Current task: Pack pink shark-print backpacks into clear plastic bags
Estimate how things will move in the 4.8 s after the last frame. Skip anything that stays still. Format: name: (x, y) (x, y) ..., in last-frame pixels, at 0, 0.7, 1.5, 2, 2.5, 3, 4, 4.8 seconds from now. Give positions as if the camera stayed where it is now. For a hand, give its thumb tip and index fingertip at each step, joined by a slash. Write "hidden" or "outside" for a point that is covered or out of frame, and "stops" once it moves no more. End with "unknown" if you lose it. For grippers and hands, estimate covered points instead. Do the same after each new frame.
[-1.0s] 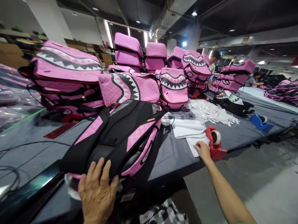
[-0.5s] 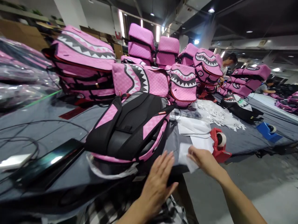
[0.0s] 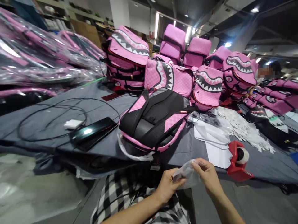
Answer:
thin white wrapping sheet: (187, 174) (181, 176) (159, 161) (150, 165) (146, 164) (151, 162) (154, 161) (168, 165)
left hand: (188, 180)/(184, 182) (159, 164)/(163, 174) (158, 159)/(158, 155) (155, 155)/(156, 154) (156, 158)/(157, 159) (156, 157)/(155, 157) (158, 156)/(160, 152) (163, 158)/(160, 161)
right hand: (193, 164)/(192, 167) (174, 158)/(180, 163) (160, 156)/(165, 157) (163, 150)/(160, 153) (160, 165)/(154, 162) (159, 153)/(159, 156) (160, 154)/(160, 159) (247, 166)/(244, 172)

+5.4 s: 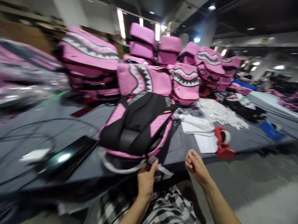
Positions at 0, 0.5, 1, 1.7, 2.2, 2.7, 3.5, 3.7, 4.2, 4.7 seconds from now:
pink and black shark-print backpack: (139, 128) (139, 128) (139, 128) (139, 128) (148, 130) (155, 132) (159, 130) (157, 135) (160, 128) (163, 127)
thin white wrapping sheet: (159, 167) (155, 166) (153, 163) (152, 162) hidden hidden hidden hidden hidden hidden
left hand: (158, 160)/(154, 161) (154, 161)/(152, 156) (152, 159)/(150, 157) (153, 157)/(150, 155) (91, 167)/(92, 171) (113, 82)/(111, 88) (148, 100)/(144, 101) (149, 103)/(145, 103) (172, 103)/(177, 93) (179, 107)/(178, 106)
right hand: (189, 150)/(190, 156) (156, 155)/(155, 159) (156, 158)/(152, 159) (147, 156)/(152, 164) unknown

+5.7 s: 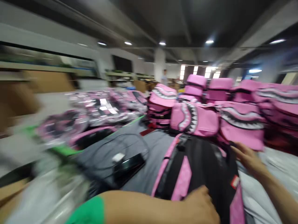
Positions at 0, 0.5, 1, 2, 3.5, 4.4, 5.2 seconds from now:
pink and black shark-print backpack: (200, 180) (195, 175) (192, 171) (190, 193) (191, 176) (188, 201) (187, 179)

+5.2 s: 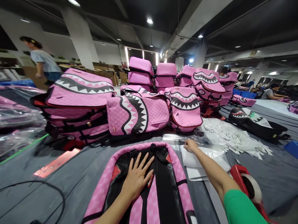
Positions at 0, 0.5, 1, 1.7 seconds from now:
pink and black shark-print backpack: (144, 196) (145, 195) (144, 197) outside
clear plastic bag: (191, 143) (191, 143) (185, 131) (160, 191)
left hand: (151, 170)/(154, 157) (151, 170)/(153, 157) (152, 169)/(154, 157) outside/(163, 204)
right hand: (184, 144)/(184, 143) (182, 147)/(183, 146) (197, 116)/(196, 120) (159, 218)/outside

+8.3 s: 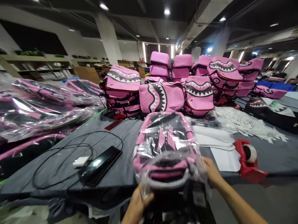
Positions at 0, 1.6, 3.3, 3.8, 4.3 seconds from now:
pink and black shark-print backpack: (167, 146) (173, 136) stops
clear plastic bag: (168, 152) (171, 150) (175, 148) (181, 148) (174, 153)
left hand: (152, 169)/(149, 169) (203, 175)/(199, 169) (205, 187)/(215, 185) unknown
right hand: (200, 160)/(199, 168) (208, 167)/(205, 157) (217, 160)/(213, 153) (222, 168)/(213, 161) (227, 183)/(228, 186)

